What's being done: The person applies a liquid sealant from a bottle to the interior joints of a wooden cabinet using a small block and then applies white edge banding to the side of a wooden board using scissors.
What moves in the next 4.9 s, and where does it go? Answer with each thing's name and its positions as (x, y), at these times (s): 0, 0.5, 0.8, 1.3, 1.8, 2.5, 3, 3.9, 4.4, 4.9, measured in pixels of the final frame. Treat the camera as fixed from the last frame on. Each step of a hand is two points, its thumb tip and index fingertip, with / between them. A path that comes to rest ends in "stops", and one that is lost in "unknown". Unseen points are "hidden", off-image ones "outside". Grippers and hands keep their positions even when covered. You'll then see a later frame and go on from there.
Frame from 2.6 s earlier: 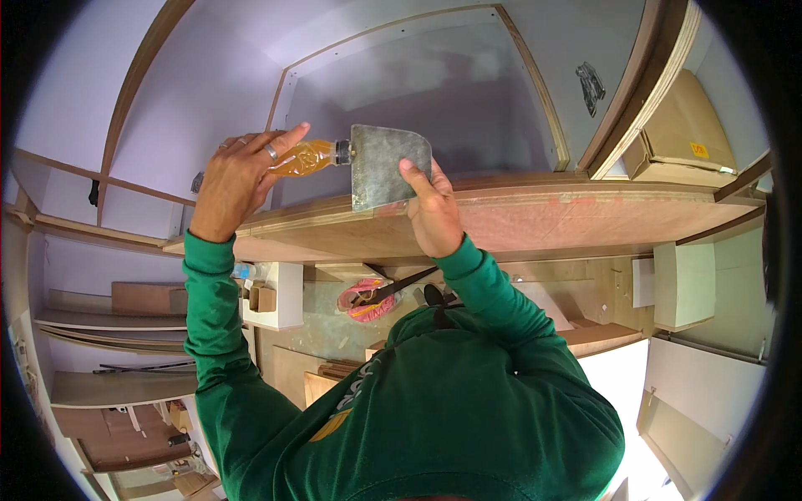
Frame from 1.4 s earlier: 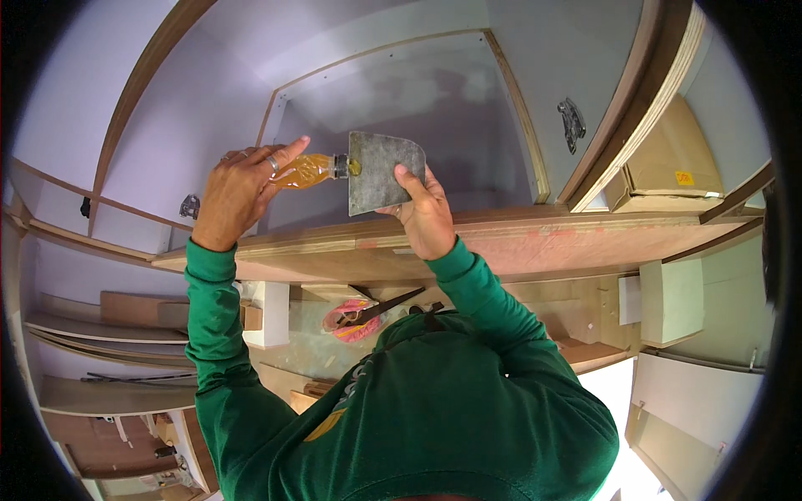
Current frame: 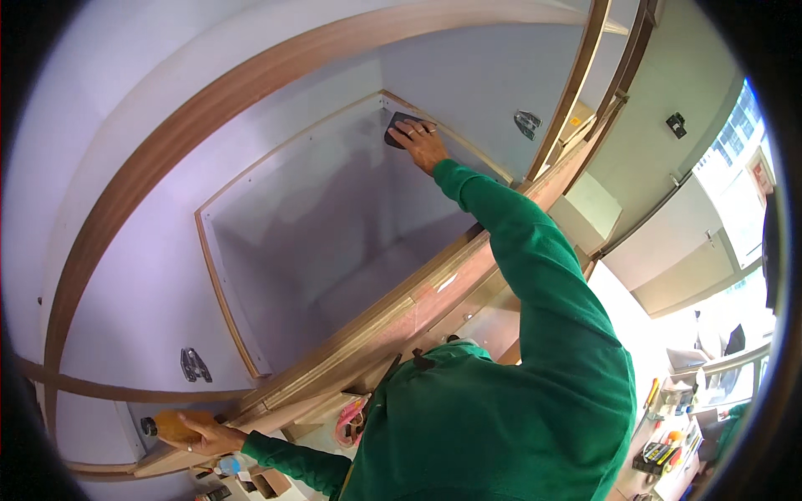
flat gray metal scraper: (402, 130) (410, 125) (413, 127) (413, 125) (420, 125) hidden hidden hidden hidden hidden
left hand: (176, 417)/(159, 435) (180, 407)/(159, 421) (182, 405)/(160, 417) (182, 404)/(160, 415) (187, 407)/(165, 416) (186, 408)/(166, 420) (191, 409)/(169, 421) stops
right hand: (412, 144)/(391, 129) (416, 139)/(401, 123) (417, 141)/(403, 125) (423, 140)/(406, 122) (422, 135)/(409, 118) (412, 139)/(399, 120) (416, 133)/(402, 115) (414, 132)/(401, 115) (415, 132)/(401, 116) (408, 124)/(396, 109)

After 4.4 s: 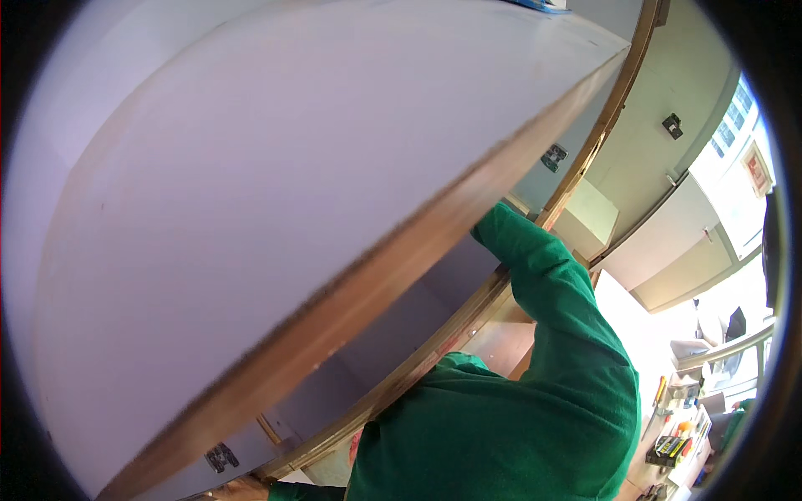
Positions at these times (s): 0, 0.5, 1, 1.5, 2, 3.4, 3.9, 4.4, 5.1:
plastic bottle of amber glue: hidden hidden hidden hidden hidden (198, 483) outside (413, 289) (443, 235)
flat gray metal scraper: hidden hidden hidden hidden hidden (353, 200) (439, 223) (474, 249) (489, 226)
right hand: (417, 157)/(401, 141) (408, 149)/(394, 133) (404, 148)/(391, 131) (416, 169)/(395, 153) (435, 181)/(416, 161) (364, 203)/(351, 192) (457, 207)/(440, 204) (489, 237)/(473, 227) (503, 215)/(486, 209)

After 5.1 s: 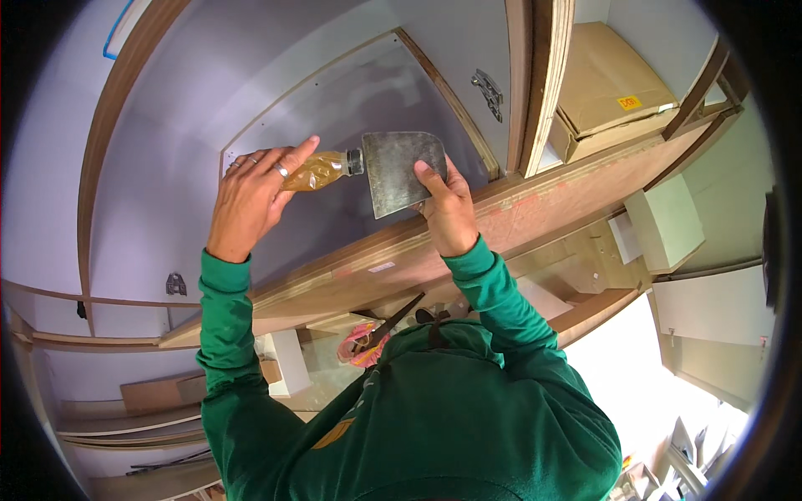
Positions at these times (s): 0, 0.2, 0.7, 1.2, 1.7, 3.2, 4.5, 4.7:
plastic bottle of amber glue: (308, 173) (304, 173) (290, 174) (291, 174) (296, 172) (277, 208) (173, 314) (173, 317)
flat gray metal scraper: (402, 172) (398, 169) (376, 167) (374, 163) (376, 160) (352, 159) (447, 98) (445, 98)
left hand: (288, 191)/(316, 137) (287, 191)/(312, 138) (276, 192)/(295, 140) (276, 191)/(296, 140) (280, 190)/(299, 140) (274, 223)/(265, 182) (173, 305)/(162, 315) (175, 306)/(163, 317)
right hand: (421, 163)/(414, 151) (414, 162)/(408, 147) (392, 158)/(386, 144) (390, 152)/(383, 143) (390, 153)/(384, 141) (369, 146)/(366, 134) (444, 117)/(424, 94) (445, 118)/(425, 96)

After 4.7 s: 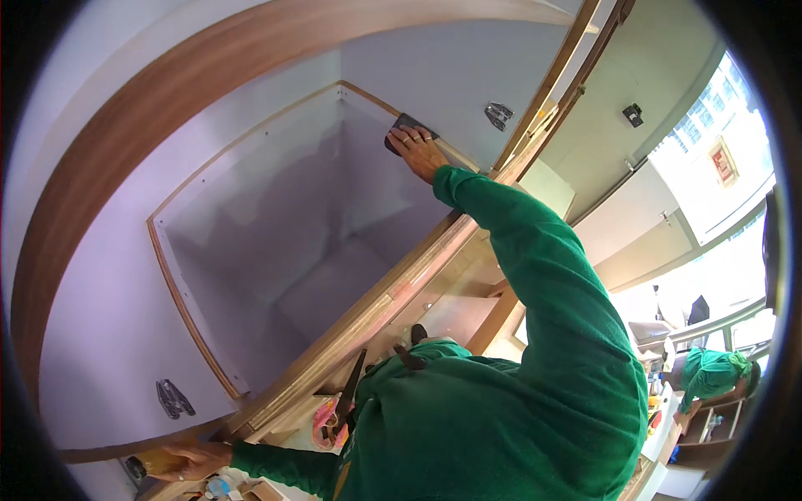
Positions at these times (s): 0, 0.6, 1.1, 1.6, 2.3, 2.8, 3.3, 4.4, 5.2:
flat gray metal scraper: (409, 134) (407, 131) (408, 130) (398, 130) (390, 125) (397, 134) (412, 148) (437, 157) (449, 157)
left hand: (161, 444)/(147, 467) (160, 429)/(140, 451) (164, 432)/(144, 445) (165, 436)/(146, 443) (160, 452)/(150, 436) stops
right hand: (407, 151)/(392, 134) (414, 149)/(397, 128) (415, 147)/(399, 127) (406, 147)/(389, 128) (401, 140)/(386, 121) (410, 150)/(391, 132) (421, 166)/(404, 144) (446, 176)/(433, 153) (455, 160)/(449, 148)

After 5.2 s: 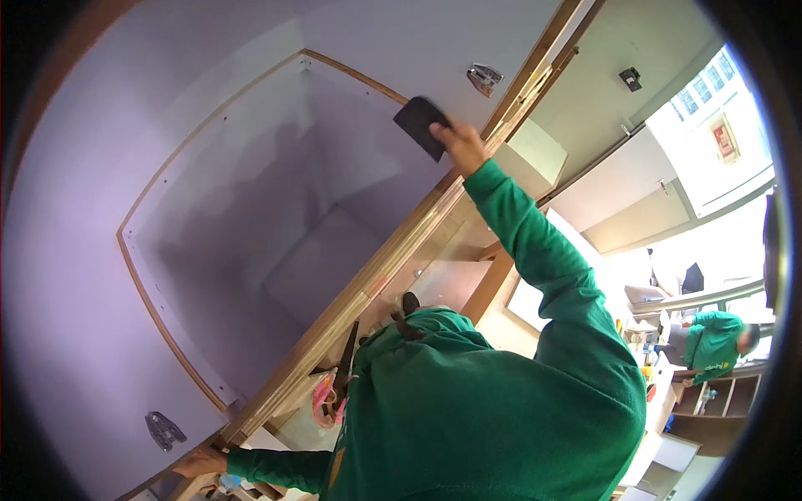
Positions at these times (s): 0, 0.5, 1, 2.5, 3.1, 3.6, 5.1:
flat gray metal scraper: (424, 127) (413, 121) (423, 129) (418, 98) (413, 99) (438, 101) (425, 111)
left hand: (168, 461)/(159, 448) (172, 456)/(162, 450) (177, 449)/(169, 449) (162, 449)/(148, 448) (164, 446)/(146, 459) stops
right hand: (430, 130)/(423, 116) (432, 132)/(414, 113) (435, 147)/(431, 134) (422, 101)/(414, 90) (415, 104)/(411, 97) (438, 100)/(434, 83) (434, 117)/(426, 102)

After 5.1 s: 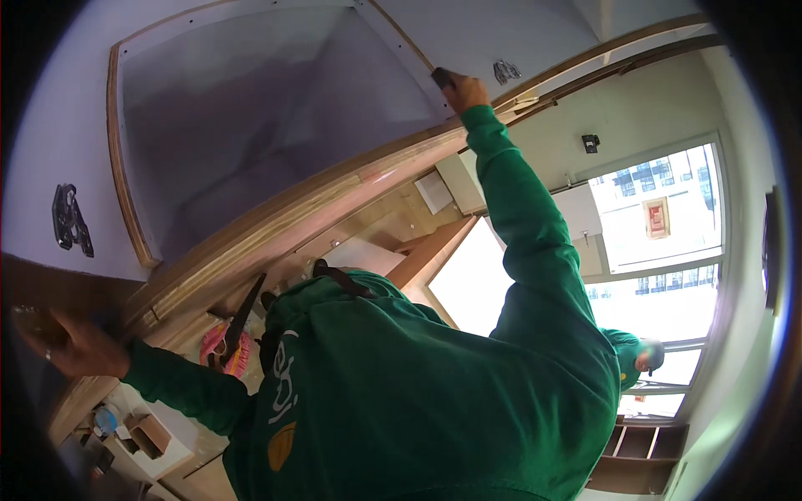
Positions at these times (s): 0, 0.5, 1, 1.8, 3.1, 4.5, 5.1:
plastic bottle of amber glue: (44, 329) (43, 323) (47, 327) (44, 327) (40, 323) (36, 331) (356, 306)
flat gray metal scraper: (444, 80) (446, 75) (455, 87) (435, 86) (445, 78) (416, 63) (481, 186)
right hand: (449, 87)/(447, 74) (447, 80)/(446, 67) (455, 84)/(455, 74) (440, 91)/(436, 75) (444, 81)/(442, 68) (420, 79)/(417, 57) (492, 193)/(487, 189)

